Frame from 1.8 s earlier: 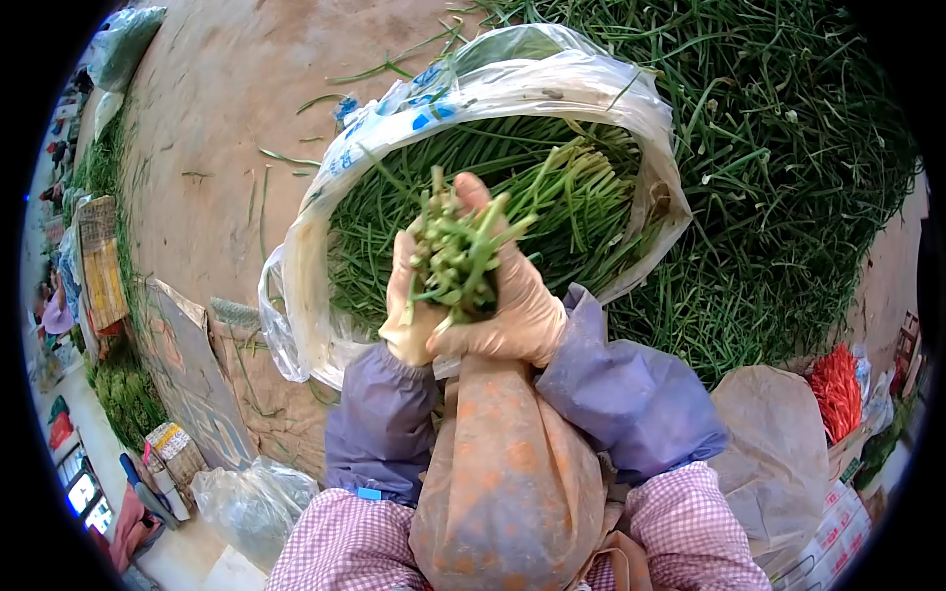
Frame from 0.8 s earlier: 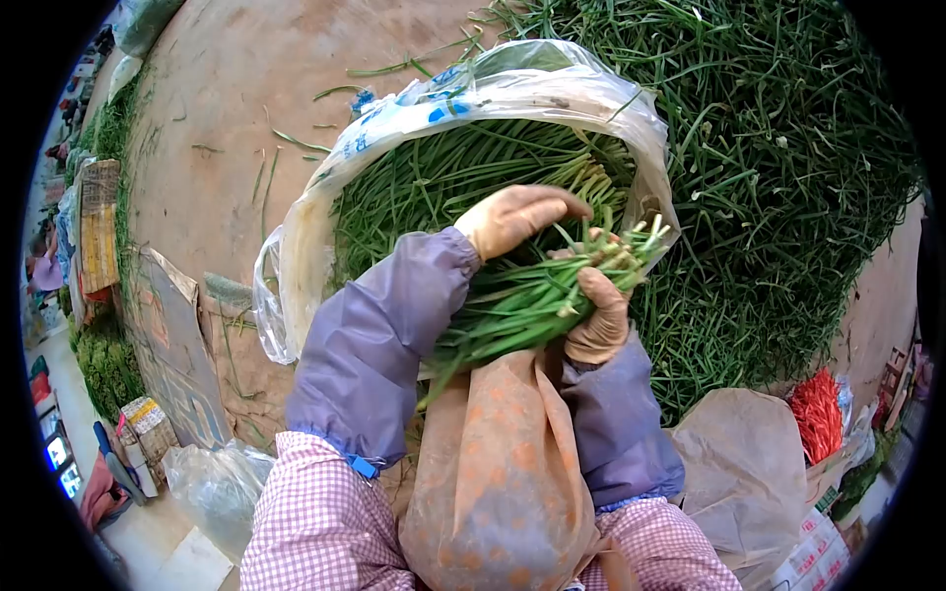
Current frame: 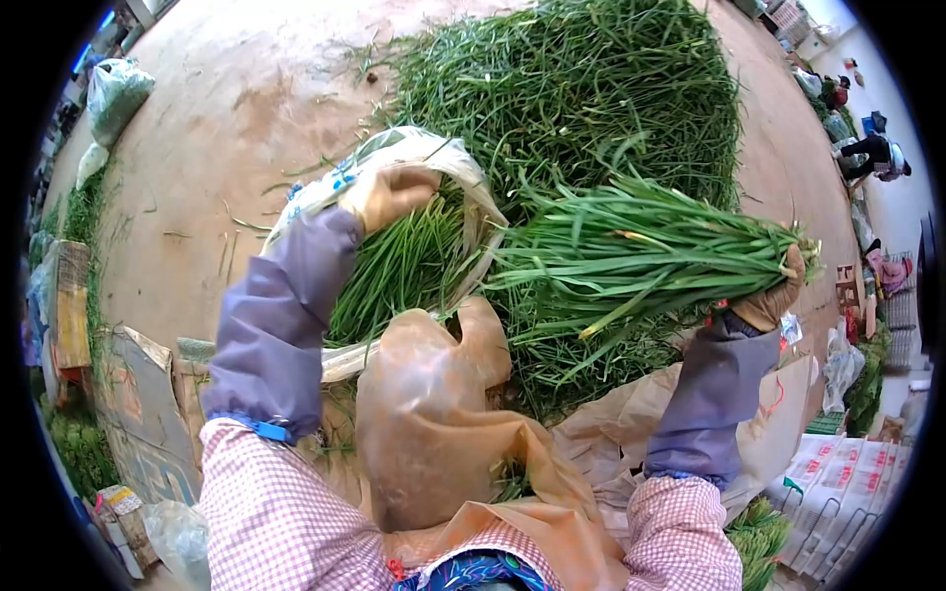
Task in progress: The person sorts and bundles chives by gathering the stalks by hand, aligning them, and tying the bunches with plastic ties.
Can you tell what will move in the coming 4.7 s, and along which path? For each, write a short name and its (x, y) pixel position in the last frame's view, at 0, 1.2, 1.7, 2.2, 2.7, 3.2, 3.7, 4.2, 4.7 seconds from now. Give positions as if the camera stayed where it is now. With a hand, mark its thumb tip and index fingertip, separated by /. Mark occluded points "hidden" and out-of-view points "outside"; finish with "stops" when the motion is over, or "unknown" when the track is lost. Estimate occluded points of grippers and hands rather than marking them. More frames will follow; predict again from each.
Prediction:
large bunch of green chives: (650, 254) (610, 464) (601, 449) (482, 283) (487, 229) (488, 192) (450, 190) (526, 217) (454, 397)
clump of loose chive scraps: (569, 355) (569, 355) (569, 355) (569, 355) (592, 286) (682, 95) hidden hidden hidden
left hand: (428, 200)/(435, 185) (612, 574)/(628, 500) (589, 537)/(584, 517) (495, 383)/(468, 393) (497, 322)/(484, 300) (508, 253)/(496, 245) (466, 255)/(464, 262) (489, 357)/(489, 297) (378, 512)/(388, 458)
right hand: (793, 252)/(778, 222) (679, 325)/(668, 323) (688, 323)/(670, 302) (490, 394)/(493, 380) (587, 295)/(592, 286) (688, 65)/(691, 51) (584, 186)/(582, 172) (594, 332)/(493, 259) (594, 260)/(574, 268)

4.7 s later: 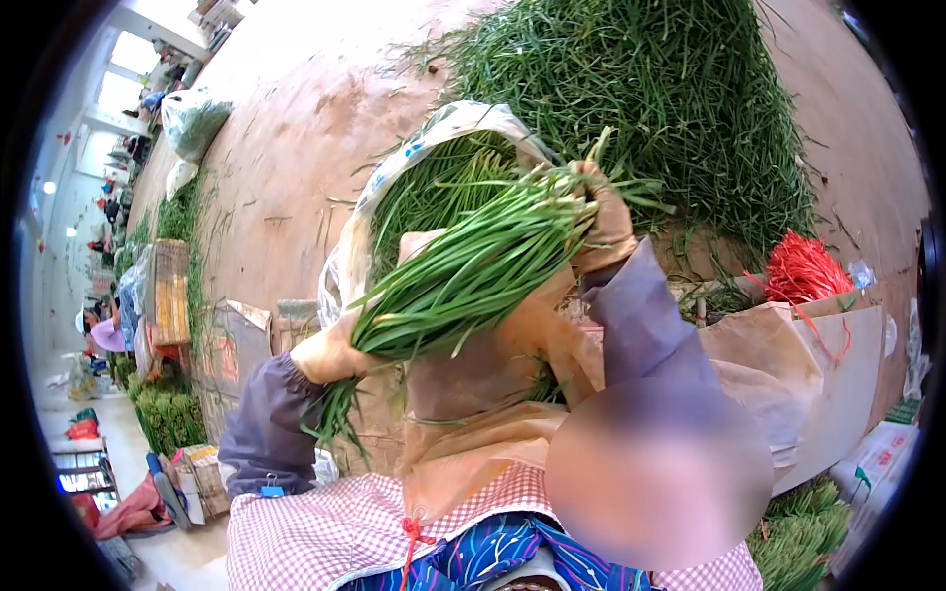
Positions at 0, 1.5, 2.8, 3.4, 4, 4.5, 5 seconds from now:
large bunch of green chives: (466, 269) (526, 270) (513, 268) (555, 217) (592, 218) (559, 183) (555, 176)
few long chive stalks: hidden (605, 296) (667, 260) (684, 327) (606, 377) (686, 362) (686, 362)
left hand: (395, 366)/(413, 323) (553, 343)/(563, 310) (540, 335)/(544, 303) (591, 301)/(601, 263) (607, 280)/(607, 258) (562, 270)/(572, 257) (560, 239)/(561, 241)
right hand: (591, 163)/(573, 171) (673, 202)/(636, 199) (790, 242)/(774, 236) (773, 299)/(762, 283) (668, 321)/(653, 315) (729, 228)/(728, 229) (724, 245)/(725, 249)

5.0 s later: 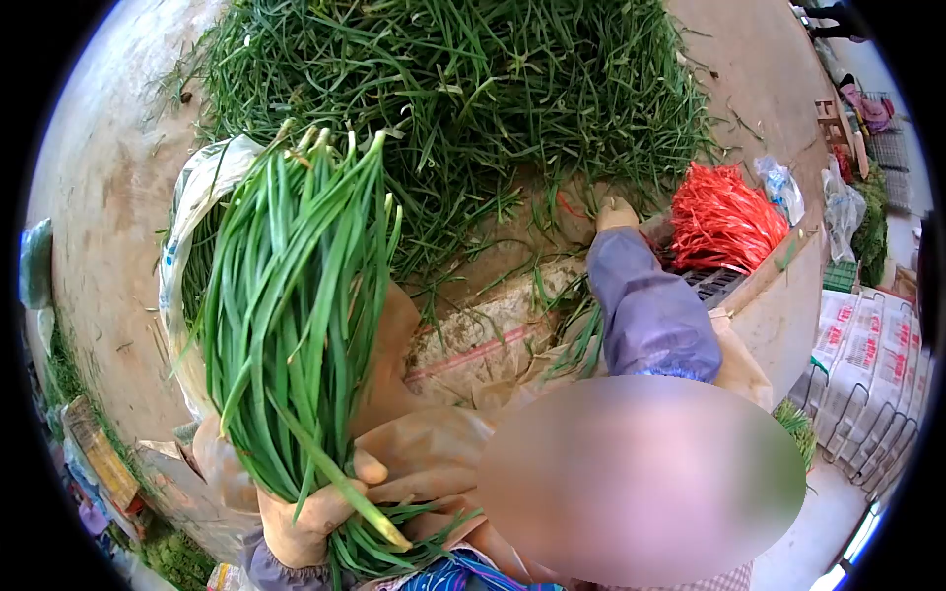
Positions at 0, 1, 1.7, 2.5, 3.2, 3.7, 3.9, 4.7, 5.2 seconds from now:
large bunch of green chives: (296, 332) (416, 452) (413, 571) (316, 560) (322, 574) (337, 515) (336, 512) (347, 520) (346, 516)
few long chive stalks: (581, 343) (698, 423) (733, 414) (774, 400) stops
left hand: (349, 483)/(352, 462) (427, 508)/(432, 471) outside/(443, 590) outside outside/(335, 588) outside/(335, 562) outside/(336, 561) outside/(334, 564) outside/(338, 559)
right hand: (606, 200)/(607, 201) (760, 385)/(756, 373) (796, 435)/(835, 384) (517, 401)/(510, 375) outside (619, 379)/(655, 304) (420, 559)/(416, 544) (454, 463)/(467, 457) (392, 536)/(392, 532)

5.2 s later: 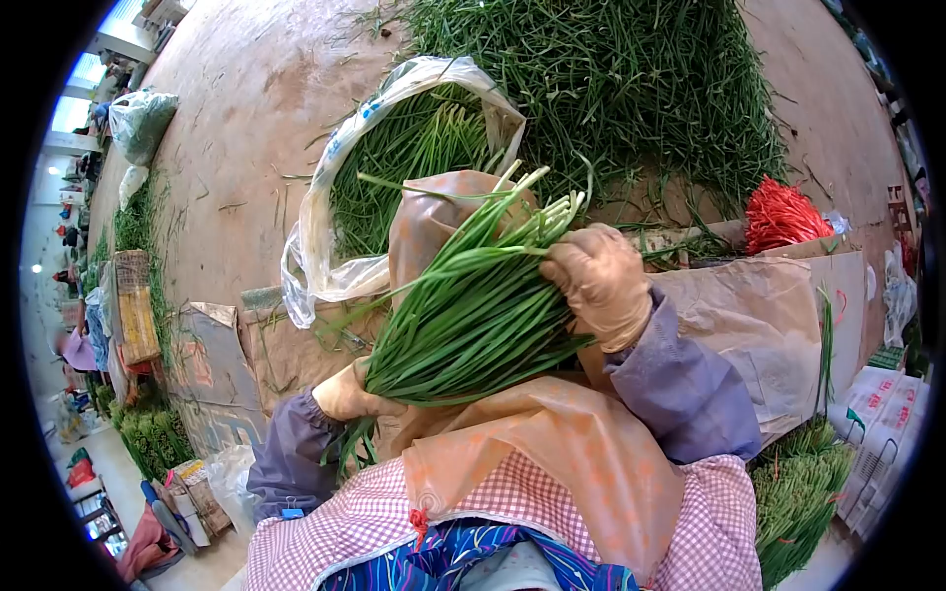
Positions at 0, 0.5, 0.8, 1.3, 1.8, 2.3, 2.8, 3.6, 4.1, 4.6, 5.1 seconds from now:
large bunch of green chives: (470, 307) (487, 308) (483, 307) (485, 309) (474, 332) (455, 352) (496, 328) (497, 322) stops
left hand: (404, 414)/(422, 369) (403, 413)/(424, 367) (401, 414)/(424, 363) (403, 414)/(425, 371) (396, 415)/(425, 368) (409, 421)/(432, 376) (406, 422)/(426, 376) (415, 427)/(438, 381) (412, 430)/(436, 380) (411, 431)/(441, 384) (412, 428)/(440, 376)
right hand: (555, 259)/(560, 247) (610, 195)/(591, 196) (683, 182)/(684, 175) (614, 194)/(616, 188) (526, 200)/(533, 210) (460, 316)/(449, 291) (696, 187)/(680, 178) (598, 299)/(600, 282) (682, 241)/(676, 237) (677, 219)/(665, 222) (653, 215)/(641, 217)

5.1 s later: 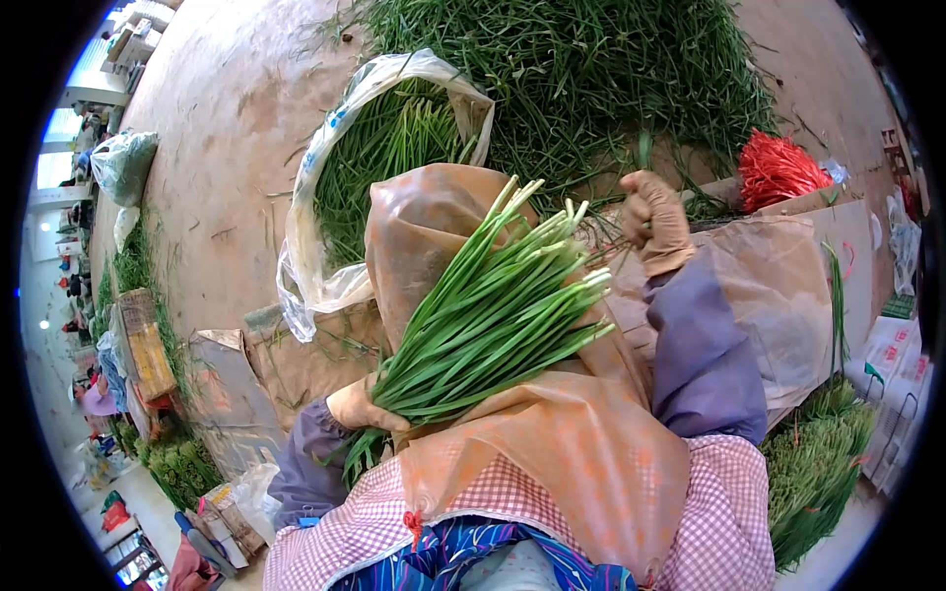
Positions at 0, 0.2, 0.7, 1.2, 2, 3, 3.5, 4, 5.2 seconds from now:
large bunch of green chives: (485, 313) (489, 319) (493, 317) (493, 315) (493, 310) (497, 296) (475, 131) (515, 288) (572, 322)
left hand: (405, 432)/(430, 377) (408, 433)/(432, 377) (406, 432)/(431, 375) (411, 434)/(436, 378) (423, 435)/(440, 380) (400, 415)/(426, 375) (366, 280)/(397, 218) (404, 395)/(421, 328) (560, 332)/(553, 272)
right hand: (628, 184)/(616, 187) (556, 208)/(547, 195) (662, 162)/(662, 163) (581, 262)/(581, 256) (580, 266)/(579, 274) (597, 197)/(592, 200) (649, 212)/(641, 214) (592, 175)/(528, 185) (602, 214)/(569, 211)

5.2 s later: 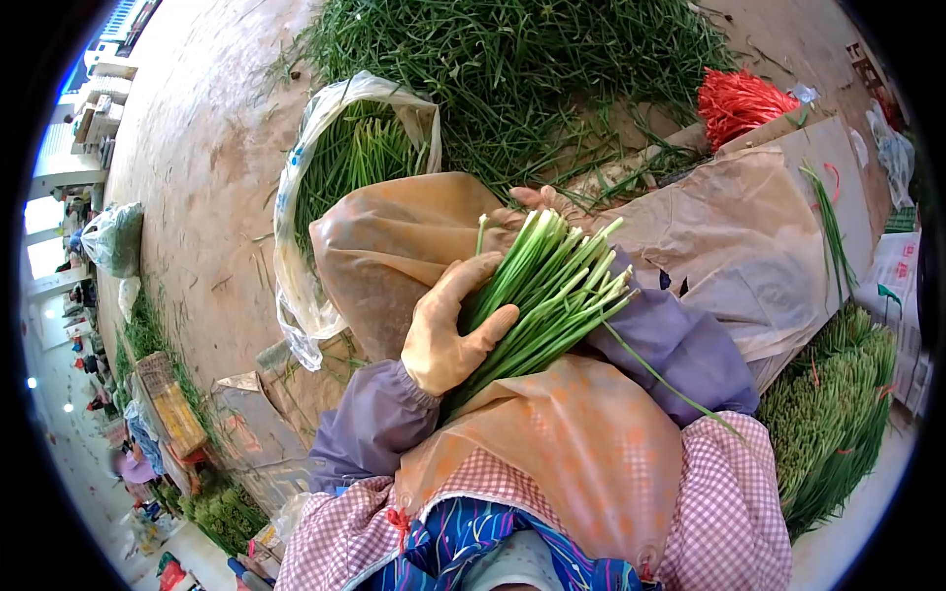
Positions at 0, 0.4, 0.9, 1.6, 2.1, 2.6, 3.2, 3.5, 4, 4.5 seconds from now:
large bunch of green chives: (532, 303) (530, 316) (524, 307) (518, 303) (524, 305) (517, 308) (511, 310) (507, 313) (527, 318) (518, 305)
left hand: (512, 316)/(496, 259) (502, 313)/(497, 242) (500, 305)/(534, 284) (482, 292)/(512, 272) (510, 349)/(523, 283) (504, 350)/(525, 282) (478, 323)/(515, 274) (522, 349)/(515, 277) (526, 350)/(524, 283) (505, 313)/(528, 271)
right hand: (546, 191)/(514, 195) (544, 190)/(495, 203) (589, 230)/(586, 219) (613, 326)/(598, 299) (658, 248)/(658, 223) (603, 215)/(556, 174) (651, 282)/(601, 226) (576, 258)/(540, 216) (495, 240)/(506, 236) (700, 41)/(698, 46)

